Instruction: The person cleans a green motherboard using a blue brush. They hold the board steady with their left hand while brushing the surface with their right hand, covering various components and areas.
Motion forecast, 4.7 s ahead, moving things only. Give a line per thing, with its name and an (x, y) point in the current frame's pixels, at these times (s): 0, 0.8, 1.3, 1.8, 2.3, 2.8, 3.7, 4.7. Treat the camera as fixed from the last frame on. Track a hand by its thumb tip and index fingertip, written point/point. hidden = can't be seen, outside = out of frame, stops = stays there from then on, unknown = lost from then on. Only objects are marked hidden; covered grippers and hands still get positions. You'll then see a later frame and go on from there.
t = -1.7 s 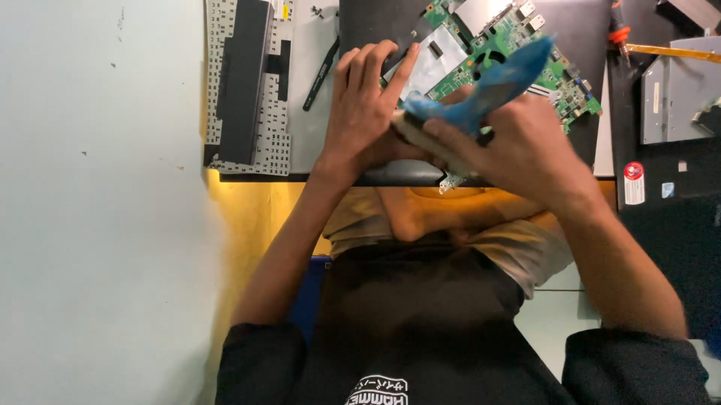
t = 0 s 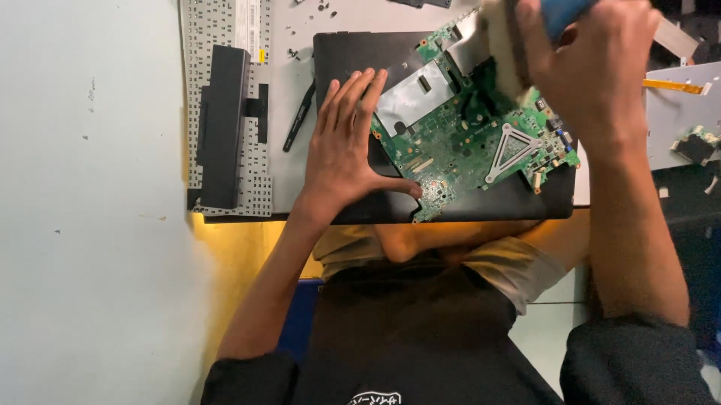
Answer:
blue-handled brush: hidden hidden (495, 10) (431, 32) (472, 29) (570, 96) (650, 138) (631, 116)
green laptop motherboard: (473, 121) (477, 122) (474, 123) (467, 126) (466, 125) (473, 118) (480, 118) (487, 143)
left hand: (425, 199)/(383, 78) (422, 195)/(388, 80) (427, 197)/(386, 82) (430, 196)/(375, 79) (428, 194)/(355, 72) (427, 191)/(371, 71) (428, 160)/(372, 69) (428, 184)/(446, 199)

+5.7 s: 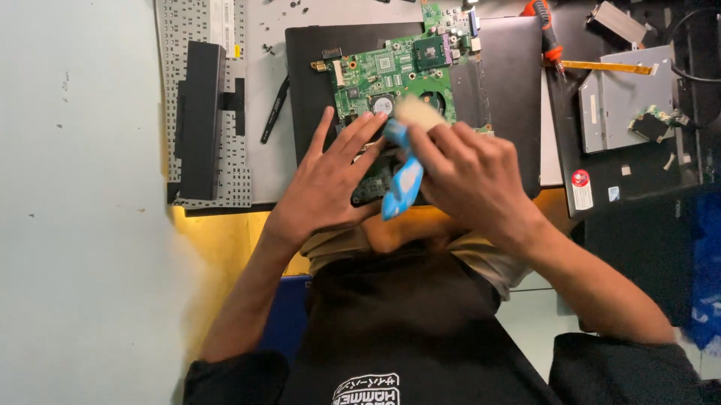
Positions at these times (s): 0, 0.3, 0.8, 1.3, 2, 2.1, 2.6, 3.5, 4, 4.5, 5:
blue-handled brush: (408, 158) (506, 49) (524, 109) (407, 151) (372, 152) (376, 126) (420, 49) (450, 8) (433, 42) outside (454, 73)
green laptop motherboard: (415, 101) (413, 116) (414, 116) (420, 118) (418, 110) (416, 112) (409, 117) (407, 111) (410, 108) (421, 108) (424, 109)
left hand: (396, 203)/(393, 139) (406, 196)/(399, 127) (409, 192)/(376, 123) (386, 197)/(356, 106) (360, 179)/(348, 107) (373, 196)/(350, 111) (380, 205)/(347, 109) (381, 201)/(347, 109) (378, 203)/(346, 109) (384, 201)/(352, 110) (383, 204)/(355, 115)
right hand: (424, 143)/(418, 122) (479, 49)/(494, 39) (491, 110)/(500, 100) (393, 167)/(406, 145) (353, 176)/(397, 177) (351, 148)/(406, 157) (397, 54)/(439, 64) (423, 2)/(466, 29) (409, 37)/(433, 41) outside (445, 83)/(468, 89)

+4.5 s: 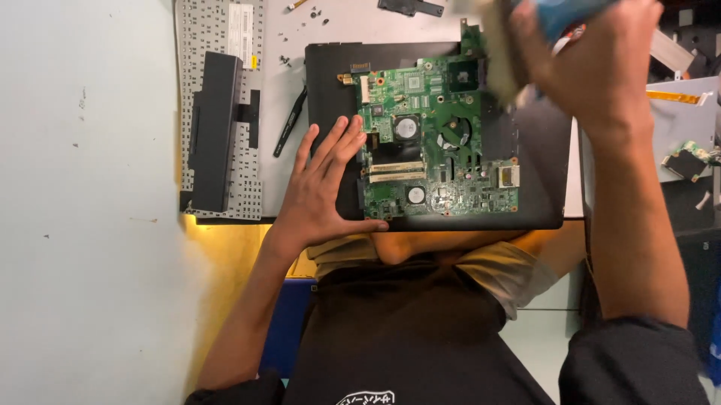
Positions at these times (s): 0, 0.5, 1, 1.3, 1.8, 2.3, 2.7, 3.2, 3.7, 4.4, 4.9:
blue-handled brush: (535, 25) (475, 104) (435, 95) (411, 89) (422, 128) (590, 92) (562, 141) (375, 233) (548, 179) (452, 163) (464, 132)
right hand: (525, 6)/(561, 23) (464, 114)/(488, 121) unknown

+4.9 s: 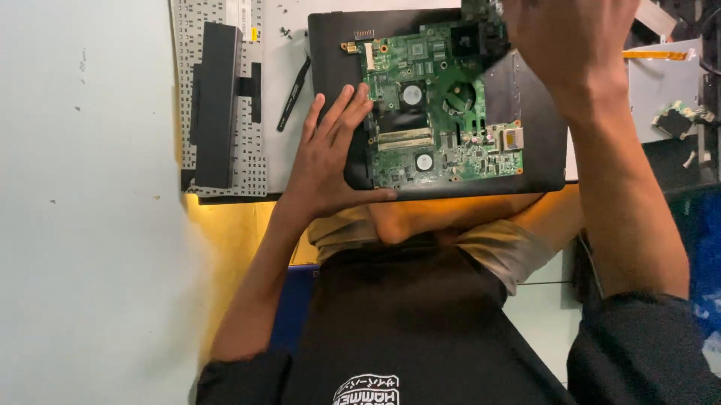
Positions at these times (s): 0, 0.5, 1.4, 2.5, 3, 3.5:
blue-handled brush: (474, 94) (487, 57) (578, 63) hidden (686, 119) (599, 173)
green laptop motherboard: (443, 101) (444, 107) (450, 108) (441, 107) (456, 107) (460, 100)
left hand: (401, 197)/(372, 105) (401, 200)/(373, 106) (398, 195)/(376, 106) (400, 199)/(373, 106) (464, 201)/(454, 113) (572, 175)/(608, 125)

